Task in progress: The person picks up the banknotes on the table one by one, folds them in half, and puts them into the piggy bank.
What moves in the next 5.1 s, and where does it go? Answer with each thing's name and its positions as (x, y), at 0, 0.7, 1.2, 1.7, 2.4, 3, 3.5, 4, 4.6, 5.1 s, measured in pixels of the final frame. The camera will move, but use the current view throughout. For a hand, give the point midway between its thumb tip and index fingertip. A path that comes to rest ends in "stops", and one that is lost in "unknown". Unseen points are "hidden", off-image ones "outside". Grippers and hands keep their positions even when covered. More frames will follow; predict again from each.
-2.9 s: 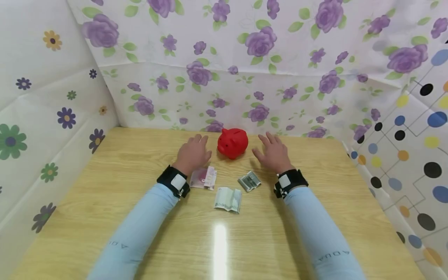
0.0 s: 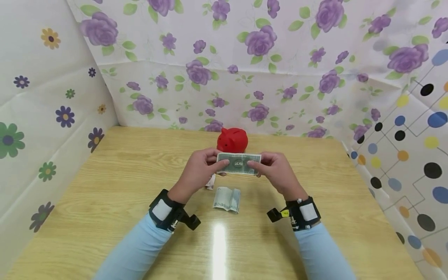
dark green banknote: (239, 163) (240, 164) (241, 163) (242, 161) (240, 158) (241, 162) (240, 177) (244, 160) stops
right hand: (246, 164) (256, 165) (257, 164) (256, 162) (255, 154) (251, 163) (245, 167) (253, 157) (249, 159) (248, 162)

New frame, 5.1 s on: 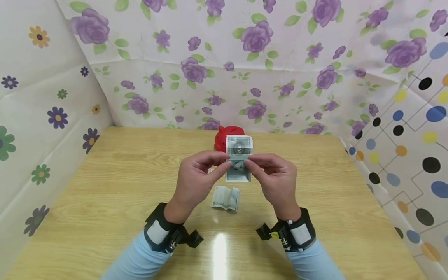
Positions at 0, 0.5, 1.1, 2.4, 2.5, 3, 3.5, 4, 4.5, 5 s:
dark green banknote: (239, 159) (237, 161) (237, 174) (238, 179) (237, 179) (238, 175) (236, 172) (235, 159) (238, 176) (238, 179)
left hand: (227, 161) (229, 163) (230, 167) (233, 169) (232, 169) (230, 166) (230, 164) (236, 168) (233, 166) (233, 171)
right hand: (245, 161) (242, 165) (242, 167) (239, 171) (240, 170) (243, 166) (240, 162) (234, 164) (237, 168) (237, 171)

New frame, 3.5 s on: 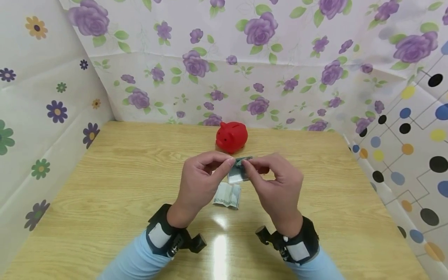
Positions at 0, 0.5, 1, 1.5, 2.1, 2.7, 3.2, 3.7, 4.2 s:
dark green banknote: (239, 170) (238, 156) (241, 174) (240, 177) (240, 171) (241, 169) (243, 161) (241, 174) (240, 178)
right hand: (243, 160) (236, 161) (239, 166) (239, 168) (244, 164) (245, 160) (241, 159) (242, 164) (240, 167)

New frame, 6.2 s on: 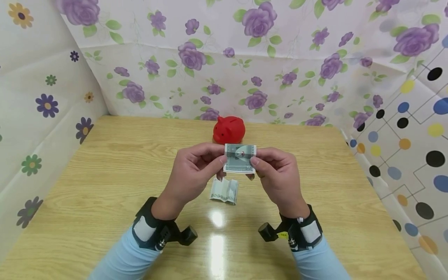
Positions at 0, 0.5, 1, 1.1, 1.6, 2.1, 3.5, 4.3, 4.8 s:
dark green banknote: (239, 159) (243, 166) (241, 169) (241, 170) (238, 168) (237, 172) (239, 163) (238, 161) (238, 169)
left hand: (225, 157) (227, 162) (227, 166) (229, 167) (230, 163) (234, 168) (230, 165) (229, 160) (231, 168)
right hand: (248, 156) (253, 162) (253, 161) (248, 164) (243, 164) (237, 169) (247, 156) (241, 162) (238, 167)

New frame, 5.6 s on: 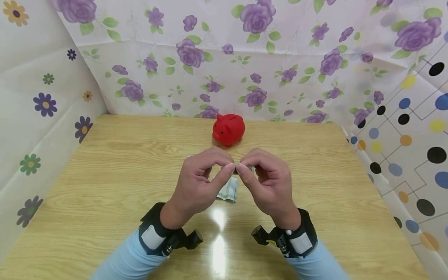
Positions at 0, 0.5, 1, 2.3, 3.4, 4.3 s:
dark green banknote: (236, 170) (238, 168) (238, 167) (238, 160) (237, 161) (237, 166)
right hand: (236, 169) (242, 166) (244, 164) (238, 163) (240, 163) (236, 169)

